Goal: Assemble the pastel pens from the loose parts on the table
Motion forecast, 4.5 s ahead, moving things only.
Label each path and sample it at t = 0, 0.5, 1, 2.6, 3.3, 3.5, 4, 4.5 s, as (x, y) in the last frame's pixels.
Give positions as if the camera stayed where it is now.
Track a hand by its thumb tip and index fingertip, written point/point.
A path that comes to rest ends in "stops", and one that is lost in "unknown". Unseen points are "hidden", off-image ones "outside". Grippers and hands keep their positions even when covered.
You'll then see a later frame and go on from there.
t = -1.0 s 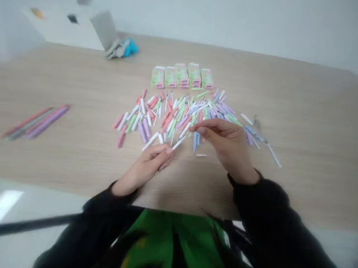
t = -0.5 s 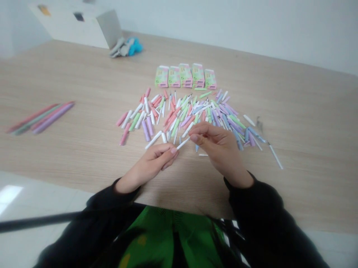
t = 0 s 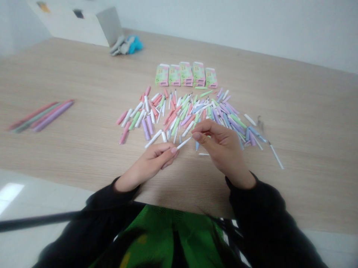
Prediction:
pink pen barrel with white refill: (172, 152) (162, 141) (152, 140) (142, 143) (64, 133) (66, 134) (71, 140) (76, 139)
left hand: (177, 148)/(167, 164) (167, 136)/(165, 151) (157, 132)/(154, 146) (147, 133)/(145, 147) (68, 122)/(75, 134) (65, 124)/(75, 136) (71, 131)/(82, 141) (74, 131)/(84, 141)
right hand: (192, 133)/(194, 136) (201, 131)/(200, 123) (209, 140)/(207, 141) (287, 148)/(293, 146) (181, 111)/(177, 115) (147, 113)/(146, 118) (118, 126)/(129, 130) (127, 116)/(126, 119)

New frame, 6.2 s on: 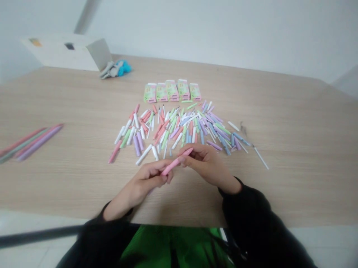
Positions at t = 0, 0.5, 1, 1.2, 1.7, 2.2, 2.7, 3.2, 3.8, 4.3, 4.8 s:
pink pen barrel with white refill: (168, 169) (180, 158) (178, 169) (173, 168) (173, 161) (173, 162) (173, 159) (172, 163) (172, 160) (172, 165) (174, 156)
pink tapered pen front barrel: (184, 156) (199, 147) (201, 153) (199, 151) (197, 149) (194, 150) (193, 150) (193, 150) (193, 151) (193, 152) (197, 149)
left hand: (173, 174)/(181, 169) (187, 161)/(189, 169) (182, 168)/(190, 174) (181, 158)/(189, 173) (181, 150)/(184, 163) (182, 153)/(181, 165) (182, 156)/(182, 158) (176, 148)/(182, 157) (178, 151)/(180, 162) (182, 159)/(182, 169) (182, 156)/(181, 159)
right hand: (177, 158)/(177, 161) (192, 150)/(189, 151) (193, 157)/(191, 156) (192, 155)/(191, 154) (190, 150)/(189, 150) (188, 152)/(188, 151) (186, 152)/(186, 151) (187, 151)/(187, 150) (187, 152)/(187, 151) (186, 153)/(187, 154) (189, 151)/(189, 151)

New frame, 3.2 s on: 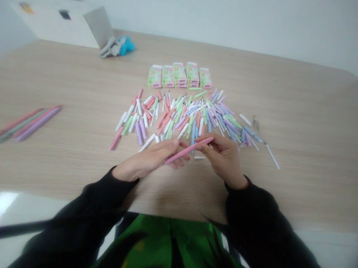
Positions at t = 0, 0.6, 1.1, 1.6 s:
pink pen barrel with white refill: (177, 156) (177, 153) (176, 158) (180, 149)
left hand: (183, 140)/(188, 150) (185, 144)/(186, 155) (189, 152)/(188, 164) (189, 150)/(187, 153)

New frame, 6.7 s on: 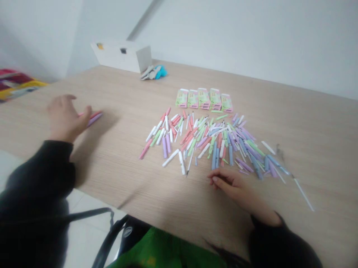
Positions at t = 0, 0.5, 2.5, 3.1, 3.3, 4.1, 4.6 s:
pink tapered pen front barrel: hidden (87, 114) (79, 115) stops
short pink pen cap: (168, 111) (168, 111) (167, 98) (170, 101) (173, 105) hidden hidden
left hand: (91, 109)/(77, 100) (99, 122)/(89, 113) (149, 140)/(145, 151) stops
right hand: (212, 178)/(208, 179) (214, 180)/(209, 181) (166, 104)/(169, 103) (175, 105)/(177, 106) (175, 109)/(178, 106) (159, 117)/(167, 114) (160, 117)/(166, 113)

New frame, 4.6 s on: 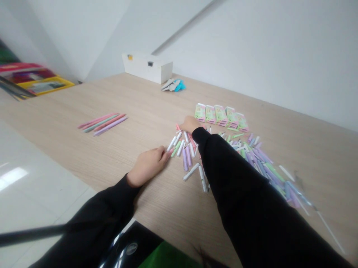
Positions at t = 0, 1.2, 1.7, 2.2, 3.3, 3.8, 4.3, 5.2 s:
pink cylindrical pen barrel: (170, 153) (170, 153) (170, 153) (170, 153) (173, 156) (179, 159) (187, 162) (187, 162)
white pen refill: hidden (298, 186) outside (333, 207) (332, 213) stops
right hand: (179, 128)/(183, 125) (269, 181)/(273, 193) (351, 206)/(342, 214) (320, 203)/(315, 196) (330, 208)/(343, 207) (277, 200)/(271, 195) (266, 196)/(261, 196) (264, 201)/(259, 197)

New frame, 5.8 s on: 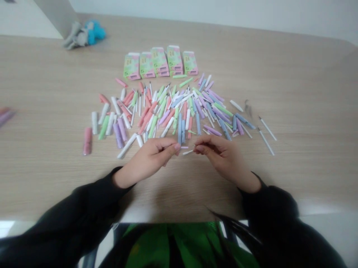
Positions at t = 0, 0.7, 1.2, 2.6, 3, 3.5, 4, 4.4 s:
small lilac pen plunger: (183, 147) (185, 148) (186, 149) (186, 151) (185, 156) (184, 160) (191, 157) (243, 150)
left hand: (181, 145)/(175, 159) (182, 146)/(180, 159) (182, 147)/(179, 160) (183, 148)/(173, 162) (187, 155)/(178, 167) (191, 165)/(179, 172) (189, 152)/(177, 166) (207, 128)/(196, 135)
right hand: (198, 146)/(193, 144) (197, 145)/(197, 144) (194, 150)/(195, 148) (192, 151)/(193, 150) (187, 155)/(188, 155) (189, 159)/(178, 162) (192, 162)/(187, 156) (238, 154)/(241, 148)

